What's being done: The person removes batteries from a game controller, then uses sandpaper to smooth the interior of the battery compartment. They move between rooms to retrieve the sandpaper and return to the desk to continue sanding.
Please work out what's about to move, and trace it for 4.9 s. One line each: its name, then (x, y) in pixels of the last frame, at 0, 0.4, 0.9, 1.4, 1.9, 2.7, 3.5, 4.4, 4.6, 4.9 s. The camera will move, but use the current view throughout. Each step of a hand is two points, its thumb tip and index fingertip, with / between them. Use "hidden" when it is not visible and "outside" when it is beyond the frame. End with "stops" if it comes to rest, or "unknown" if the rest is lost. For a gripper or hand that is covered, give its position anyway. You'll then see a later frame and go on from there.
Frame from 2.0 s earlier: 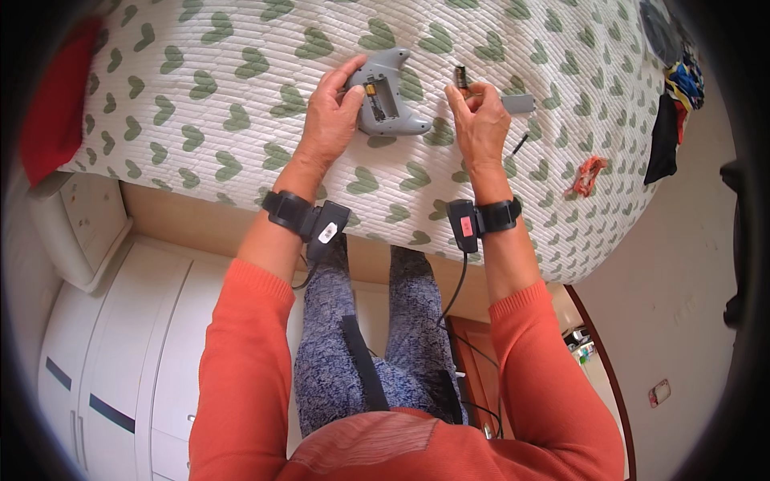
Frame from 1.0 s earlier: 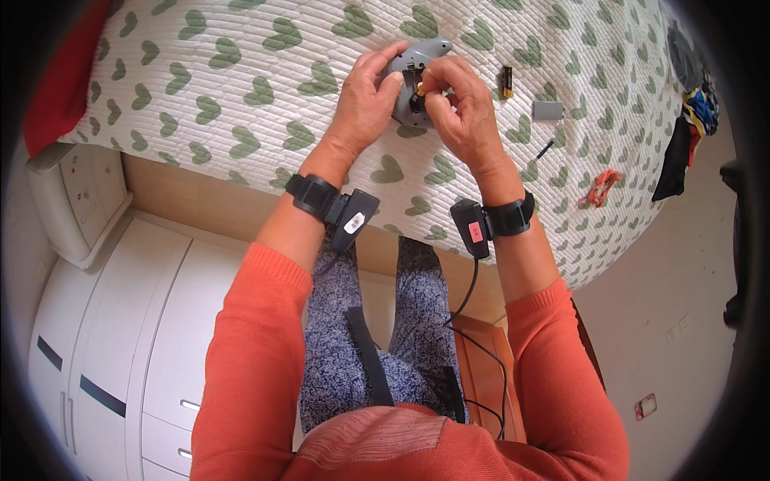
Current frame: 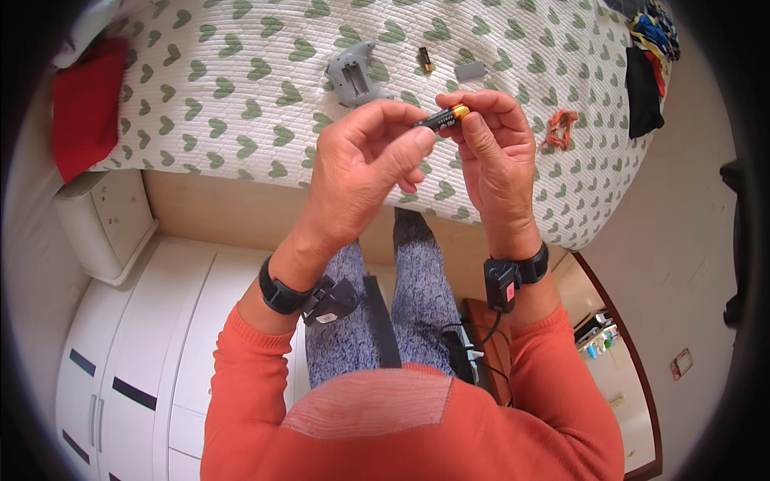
black and gold AA battery: (443, 118) (471, 173) (448, 150) (456, 168) (438, 178) (424, 188) (421, 191) (423, 174) (428, 172) (422, 172)
left hand: (410, 125)/(423, 127) (458, 174)/(473, 195) (434, 151)/(427, 134) (424, 181)/(418, 146) (412, 189)/(409, 162) (401, 189)/(397, 160) (411, 184)/(422, 159) (419, 180)/(420, 152) (427, 187)/(423, 162) (421, 177)/(418, 170)
right hand: (473, 115)/(468, 93) (496, 201)/(479, 156) (447, 167)/(441, 133) (456, 188)/(462, 144) (450, 172)/(439, 157) (450, 177)/(429, 166) (423, 198)/(423, 193) (420, 194)/(422, 169) (420, 195)/(423, 182) (413, 193)/(426, 191)

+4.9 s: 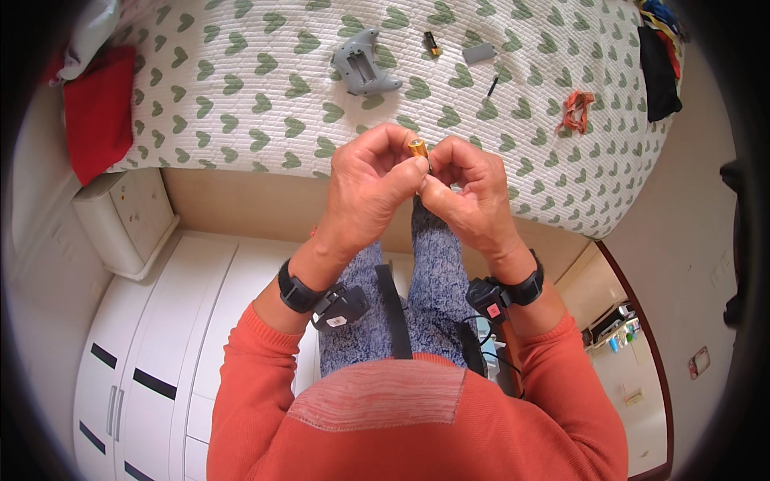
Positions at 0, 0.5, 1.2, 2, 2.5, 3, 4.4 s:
black and gold AA battery: (419, 153) (461, 104) (443, 30) stops
left hand: (424, 160)/(422, 153) (430, 117)/(418, 100) (381, 125)/(380, 114) (298, 406)/(260, 383) outside outside outside
right hand: (418, 176)/(431, 174) (457, 114)/(458, 116) (422, 54)/(429, 53) (354, 408)/(330, 354) outside outside outside

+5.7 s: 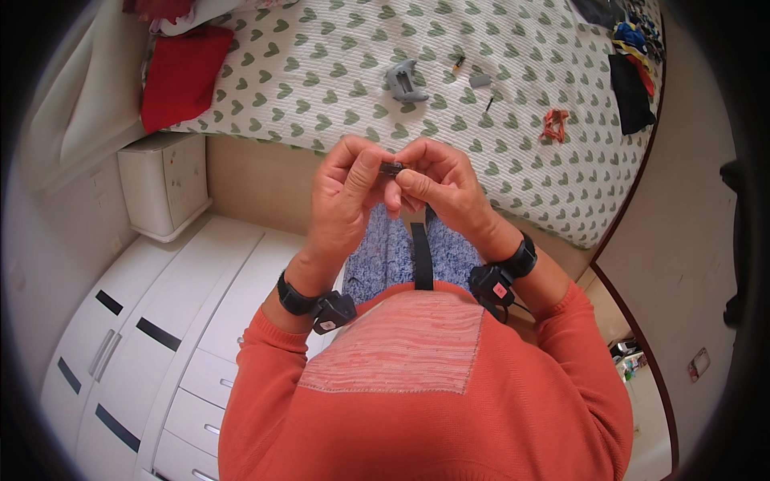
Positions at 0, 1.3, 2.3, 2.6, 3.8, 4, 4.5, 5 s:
gray game controller: (404, 82) (421, 90) (223, 346) (219, 402) (239, 397) (239, 400) (248, 388) (266, 371)
black and gold AA battery: (393, 167) (484, 130) (316, 186) (252, 258) (286, 263) (280, 239) (273, 250) (278, 241)
left hand: (367, 145)/(387, 158) (413, 79)/(419, 74) (164, 395)/(185, 312) (186, 454)/(174, 385) (189, 434)/(184, 382) (191, 445)/(184, 376) (217, 420)/(187, 360) (224, 396)/(206, 337)
right hand: (403, 173)/(392, 166) (475, 115)/(475, 103) (234, 347)/(223, 308) (214, 409)/(209, 383) (224, 371)/(227, 366) (235, 389)/(217, 363) (229, 377)/(207, 372) (236, 364)/(223, 356)

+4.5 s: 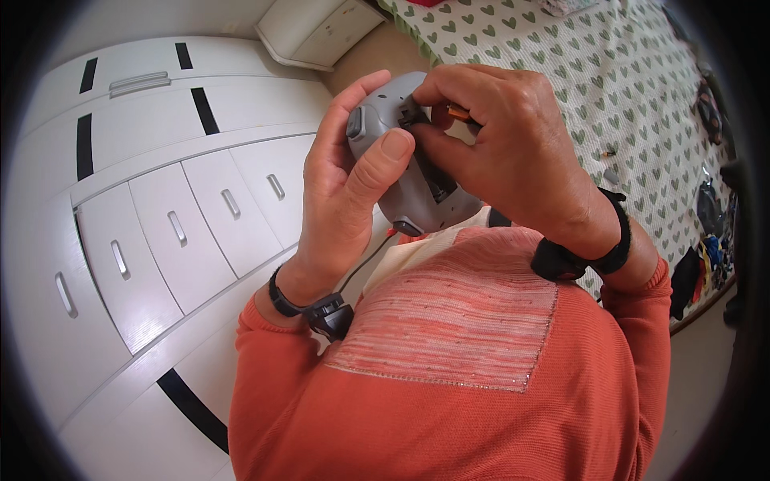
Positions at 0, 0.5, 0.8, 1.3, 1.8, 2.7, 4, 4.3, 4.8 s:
gray game controller: (411, 159) (431, 168) (443, 158) (494, 116) (539, 221) (573, 460) (650, 449) (681, 434) hidden
black and gold AA battery: (464, 118) (468, 117) (522, 129) (574, 146) (601, 157) (601, 157) (601, 157) (601, 157) hidden
left hand: (405, 129)/(386, 78) (417, 129)/(422, 89) (433, 108)/(453, 83) (494, 76)/(517, 83) (557, 194)/(576, 188) (591, 462)/(580, 461) (650, 451)/(657, 442) unknown
right hand: (427, 127)/(427, 98) (445, 127)/(446, 109) (472, 127)/(465, 114) (587, 169)/(588, 166) (599, 278)/(604, 268) (516, 443)/(517, 439) (646, 457)/(653, 447) unknown

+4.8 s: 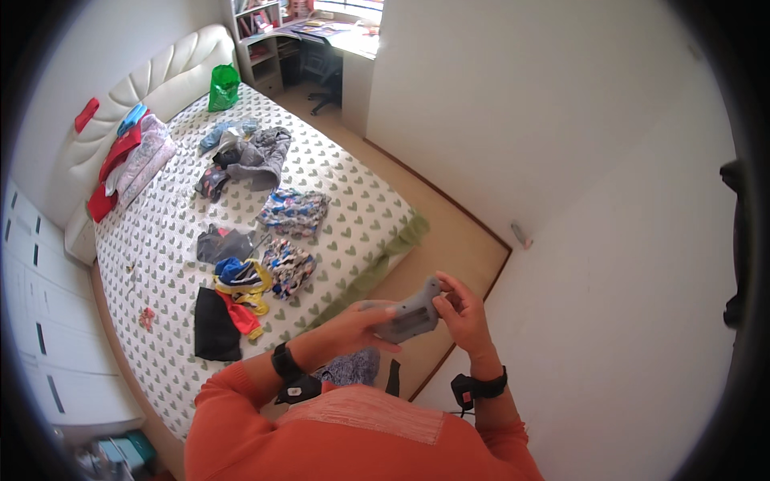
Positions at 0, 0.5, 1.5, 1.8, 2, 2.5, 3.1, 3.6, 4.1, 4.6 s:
gray game controller: (407, 316) (457, 142) (364, 52) (343, 28) (333, 19) (311, 14) (324, 15) (335, 15) stops
left hand: (391, 307)/(406, 310) (444, 136)/(453, 144) (360, 52)/(362, 54) (337, 27)/(341, 31) (326, 18)/(331, 22) (306, 12)/(311, 16) (318, 11)/(323, 15) (329, 12)/(335, 16) (336, 10)/(341, 15) (335, 10)/(340, 14)
right hand: (435, 302)/(438, 277) (513, 190)/(510, 191) (413, 72)/(411, 74) (380, 52)/(378, 54) (357, 45)/(355, 46) (330, 31)/(329, 32) (393, 41)/(395, 42) (414, 59)/(415, 59) (413, 60)/(418, 64) (409, 62)/(411, 62)

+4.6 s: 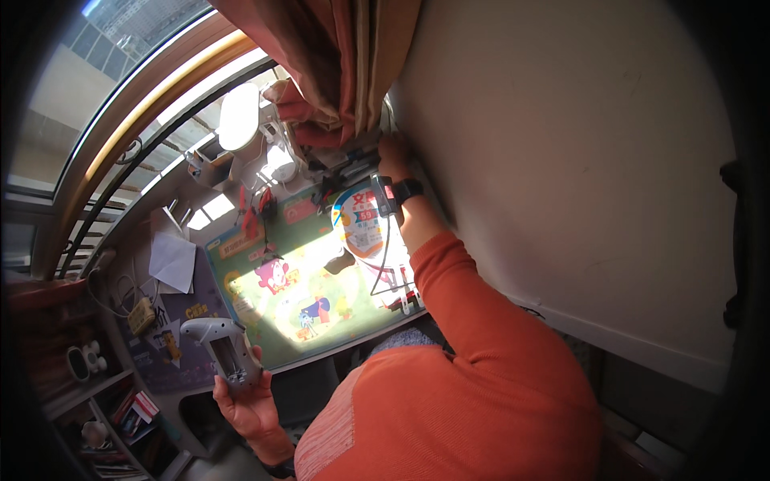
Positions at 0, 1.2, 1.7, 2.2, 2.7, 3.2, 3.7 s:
gray game controller: (227, 352) (244, 355) (249, 348) (248, 331) (245, 334) (248, 351) (254, 389)
tan piece of sandpaper: hidden hidden hidden hidden (380, 117) (405, 157) (398, 164)
left hand: (215, 376)/(223, 347) (227, 383)/(238, 349) (233, 374)/(245, 343) (231, 357)/(247, 326) (229, 359)/(244, 329) (233, 377)/(244, 348) (240, 411)/(252, 386)
right hand: (384, 154)/(382, 149) (374, 137)/(379, 136) (382, 151)/(383, 145) (375, 140)/(377, 143) (388, 131)/(388, 131) (423, 177)/(424, 175) (422, 206)/(427, 186)

